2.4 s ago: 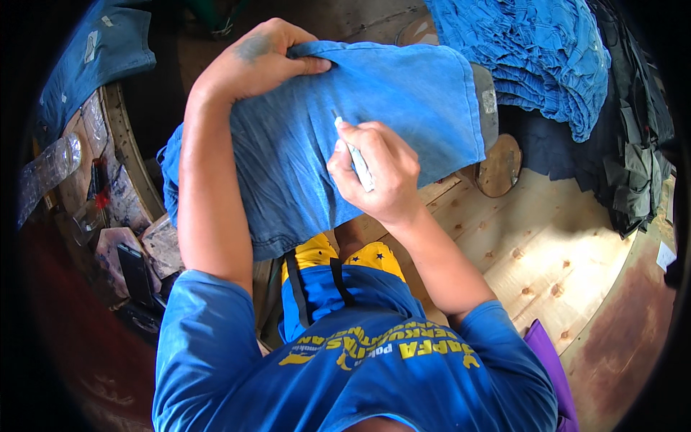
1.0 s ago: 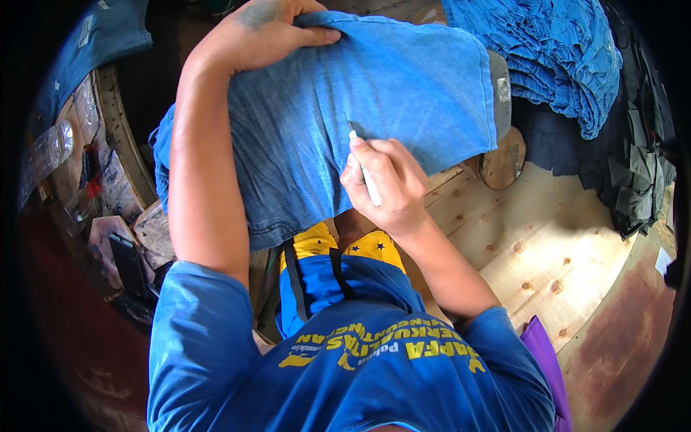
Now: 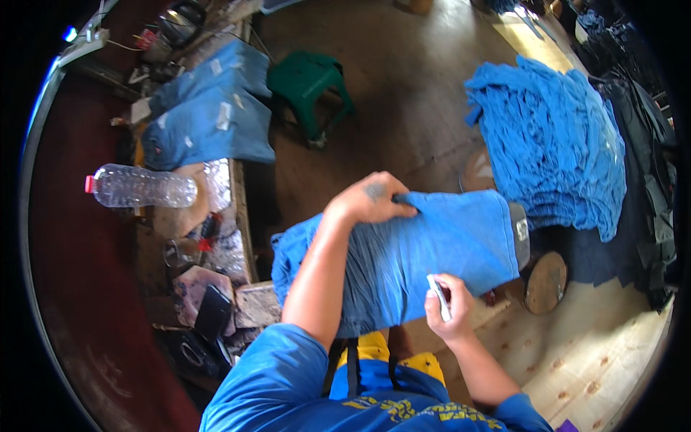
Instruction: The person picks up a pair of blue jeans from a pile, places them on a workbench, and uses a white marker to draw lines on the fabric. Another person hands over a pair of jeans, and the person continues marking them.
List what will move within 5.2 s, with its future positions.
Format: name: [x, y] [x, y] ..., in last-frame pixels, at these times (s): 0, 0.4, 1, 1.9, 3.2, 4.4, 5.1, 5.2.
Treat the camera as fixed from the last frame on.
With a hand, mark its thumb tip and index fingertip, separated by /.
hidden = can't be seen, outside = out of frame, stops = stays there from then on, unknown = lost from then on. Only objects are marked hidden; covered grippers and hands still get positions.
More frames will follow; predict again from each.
white marker-like tool: [439, 298] [436, 288] [440, 280] [437, 278] [426, 253] [431, 290] stops
left hand: [413, 214]/[409, 202] [420, 235]/[401, 219] [412, 212]/[411, 201] [422, 205]/[411, 200] [417, 199]/[404, 189] [422, 204]/[406, 195] stops
right hand: [430, 291]/[436, 277] [429, 281]/[433, 272] [431, 273]/[435, 264] [429, 275]/[434, 261] [418, 245]/[419, 234] [424, 284]/[426, 270] stops

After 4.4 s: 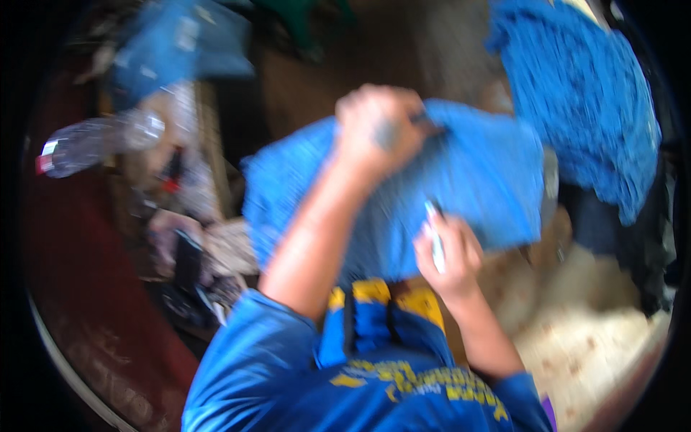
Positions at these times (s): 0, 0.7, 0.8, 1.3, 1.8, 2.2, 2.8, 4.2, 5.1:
blue denim shorts: [397, 200] [394, 195] [395, 196] [400, 188] [404, 185] [399, 182] [404, 182] stops
white marker-like tool: [436, 240] [432, 233] [432, 234] [429, 235] [443, 213] [434, 191] [434, 217] [435, 231] [436, 225]
right hand: [427, 229]/[432, 213] [427, 227]/[430, 217] [427, 225]/[430, 215] [422, 225]/[426, 214] [433, 201]/[439, 188] [428, 180]/[429, 167] [425, 203]/[430, 195] [428, 220]/[432, 206] [427, 215]/[431, 201]

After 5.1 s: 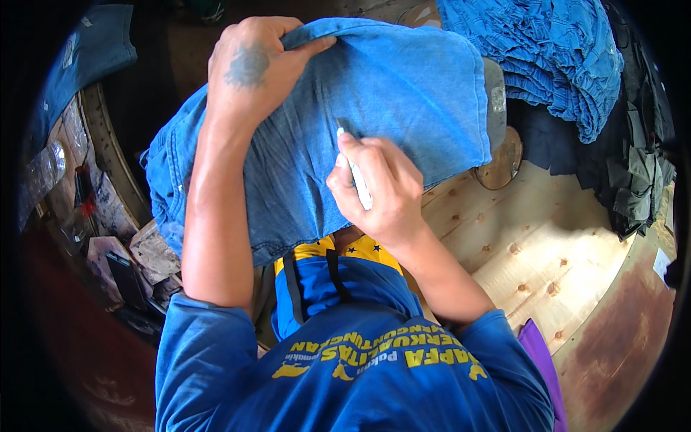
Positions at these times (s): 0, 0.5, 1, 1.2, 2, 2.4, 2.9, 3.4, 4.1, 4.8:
blue denim shorts: [316, 124] [310, 124] [315, 123] [312, 123] [314, 124] [318, 124] [320, 125] [320, 124] [320, 132] [329, 155]
white marker-like tool: [356, 170] [349, 133] [360, 147] [355, 136] [357, 145] [364, 147] [367, 158] [368, 156] [421, 133] [365, 124]
left hand: [328, 42]/[303, 39] [329, 43]/[301, 45] [327, 42]/[303, 38] [322, 46]/[300, 38] [326, 43]/[303, 39] [330, 43]/[304, 38] [332, 41]/[304, 30] [334, 40]/[305, 28] [324, 45]/[300, 31] [305, 140]/[300, 122]
right hand: [343, 159]/[342, 142] [338, 122]/[337, 102] [346, 134]/[346, 116] [340, 121]/[340, 106] [346, 135]/[343, 116] [349, 135]/[349, 116] [351, 144]/[350, 124] [352, 141]/[352, 122] [403, 124]/[423, 92] [338, 122]/[334, 110]

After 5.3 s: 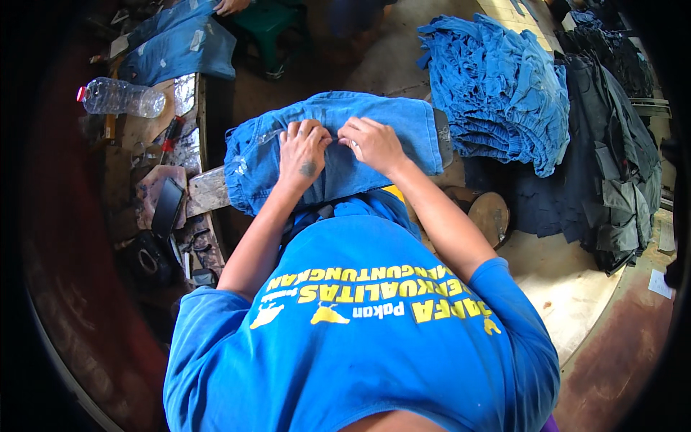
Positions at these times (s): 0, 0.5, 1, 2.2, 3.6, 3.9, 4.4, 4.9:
white marker-like tool: [355, 146] [359, 142] [379, 134] [385, 138] hidden [392, 139] [396, 141] [396, 142]
left hand: [328, 140]/[327, 137] [333, 155]/[331, 148] [344, 148]/[340, 144] [345, 147]/[347, 149] [294, 84]/[293, 101] [342, 175]/[332, 165] [351, 155]/[351, 151] [362, 148]/[351, 158]
right hand: [345, 141]/[347, 136] [350, 141]/[353, 139] [361, 127]/[373, 146] [367, 134]/[374, 149] [371, 143]/[380, 162] [372, 134]/[379, 153] [375, 131]/[380, 156] [376, 139]/[379, 155]

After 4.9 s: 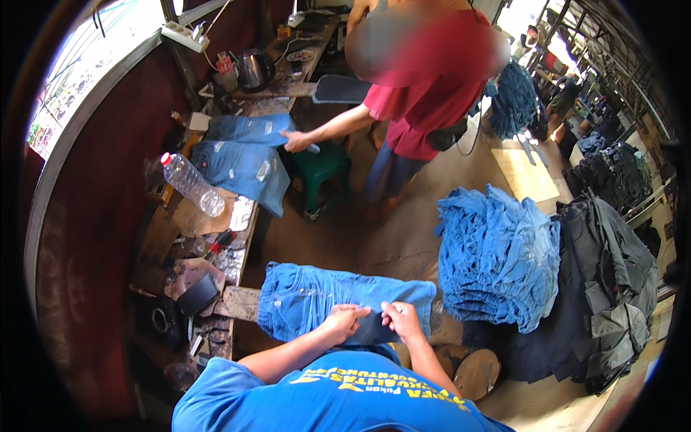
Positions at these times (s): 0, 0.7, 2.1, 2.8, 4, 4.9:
left hand: [371, 310]/[360, 316] [368, 309]/[359, 317] [365, 313]/[358, 324] [359, 312]/[355, 321] [358, 314]/[352, 323] [353, 320]/[350, 325]

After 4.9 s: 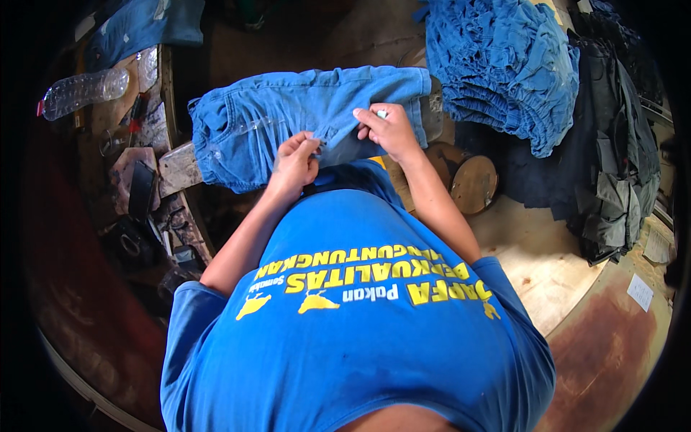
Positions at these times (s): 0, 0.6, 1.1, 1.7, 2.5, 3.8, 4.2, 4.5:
white marker-like tool: [382, 114] [378, 116] [380, 115] [362, 133] [360, 136] [358, 137] [353, 139] [358, 137]
right hand: [354, 112]/[361, 127] [352, 115]/[360, 130] [352, 114]/[361, 129] [331, 136]/[330, 141] [334, 133]/[332, 137] [334, 136]/[330, 143] [327, 138]/[326, 145] [336, 133]/[336, 143]

